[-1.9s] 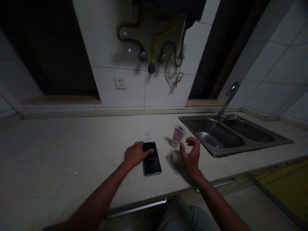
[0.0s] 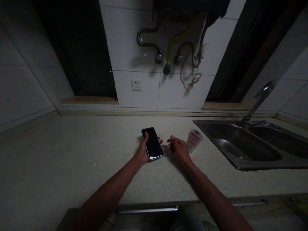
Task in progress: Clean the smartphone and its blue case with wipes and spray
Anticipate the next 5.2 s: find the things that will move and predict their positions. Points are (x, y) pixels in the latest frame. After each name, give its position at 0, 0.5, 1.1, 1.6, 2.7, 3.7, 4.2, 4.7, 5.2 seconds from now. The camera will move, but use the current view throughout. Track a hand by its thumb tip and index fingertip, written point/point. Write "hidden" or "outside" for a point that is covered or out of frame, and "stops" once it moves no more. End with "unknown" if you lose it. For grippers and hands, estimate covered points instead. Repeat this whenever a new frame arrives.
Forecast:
black smartphone: (153, 143) (155, 146) (156, 148) (156, 147) (156, 141) (156, 141) (159, 139) (156, 140) (156, 140)
left hand: (147, 132)/(158, 137) (145, 132)/(162, 140) (147, 133)/(163, 140) (147, 133)/(164, 139) (156, 136)/(154, 138) (153, 134)/(155, 138) (163, 142)/(156, 134) (164, 146)/(153, 133) (162, 151)/(153, 132)
right hand: (171, 135)/(167, 142) (169, 138)/(165, 144) (167, 139)/(164, 146) (166, 141)/(163, 146) (166, 142)/(163, 147) (166, 144)/(161, 145) (166, 144)/(163, 144) (161, 152)/(159, 150) (160, 154)/(157, 147)

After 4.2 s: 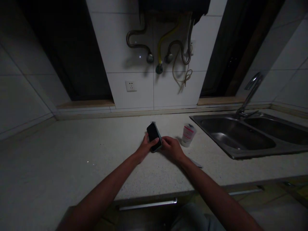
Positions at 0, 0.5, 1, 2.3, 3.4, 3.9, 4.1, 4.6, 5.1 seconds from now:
black smartphone: (154, 135) (151, 136) (151, 137) (151, 141) (147, 131) (147, 139) (148, 140) stops
blue phone case: (155, 136) (152, 136) (151, 137) (151, 141) hidden (162, 146) (165, 147) stops
left hand: (158, 138)/(152, 132) (159, 142)/(149, 131) (157, 147)/(149, 130) (155, 149)/(156, 142) (150, 135)/(146, 135) (150, 145)/(142, 138) (151, 146)/(143, 141) stops
right hand: (161, 140)/(159, 141) (157, 149)/(156, 147) (157, 151)/(154, 144) (159, 154)/(157, 142) unknown

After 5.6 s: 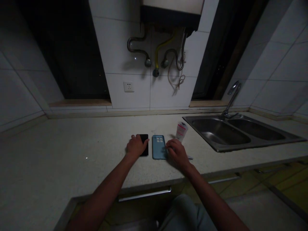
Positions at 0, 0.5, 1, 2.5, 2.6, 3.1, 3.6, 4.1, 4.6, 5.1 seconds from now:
white and pink cleaner tube: (181, 132) (181, 132) (180, 129) (178, 137) stops
left hand: (147, 139)/(139, 138) (168, 151)/(169, 146) (160, 135)/(161, 131) (173, 144)/(172, 141) (173, 144)/(173, 142) (174, 144)/(172, 142) (174, 142)/(170, 141) (174, 143)/(172, 141) (175, 145)/(175, 139) (174, 146)/(173, 139)
right hand: (170, 149)/(166, 149) (190, 141)/(193, 135) (177, 132)/(177, 132) (181, 137)/(177, 137) stops

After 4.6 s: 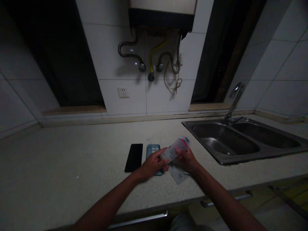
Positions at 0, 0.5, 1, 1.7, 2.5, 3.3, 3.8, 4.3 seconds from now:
left hand: (170, 160)/(171, 151) (169, 162)/(170, 150) (169, 163)/(170, 150) (170, 160)/(169, 150) (168, 165)/(169, 151) (166, 166)/(170, 151) (167, 165)/(170, 152) (168, 155)/(168, 151)

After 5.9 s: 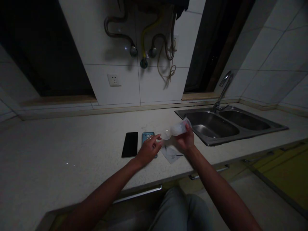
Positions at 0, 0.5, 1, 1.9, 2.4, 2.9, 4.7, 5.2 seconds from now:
white and pink cleaner tube: hidden (184, 125) (185, 125) (174, 133) (175, 132) (180, 127) (171, 136) (180, 127)
white wipe: (171, 153) (176, 151) (156, 140) (158, 144) (158, 144) hidden (152, 146) (150, 140)
left hand: (162, 143)/(163, 138) (177, 156)/(177, 157) (155, 131)/(159, 133) (159, 136)/(162, 135) (158, 135)/(161, 135) unknown

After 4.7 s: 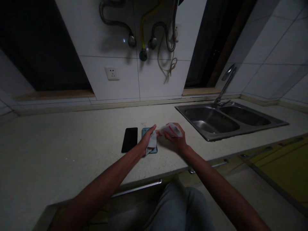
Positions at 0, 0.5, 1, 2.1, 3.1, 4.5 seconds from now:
white and pink cleaner tube: (171, 131) (181, 123) (180, 125) stops
white wipe: (152, 141) (150, 135) (152, 137) (160, 134) (159, 135) (150, 149)
left hand: (157, 124)/(162, 132) (152, 123)/(157, 127) (153, 125)/(154, 126) (146, 133)/(145, 130) (148, 125)/(154, 127) (144, 123)/(156, 126)
right hand: (163, 132)/(167, 130) (175, 124)/(180, 125) (175, 130)/(180, 124) (161, 124)/(163, 129) (160, 126)/(162, 129) (152, 154)/(151, 156)

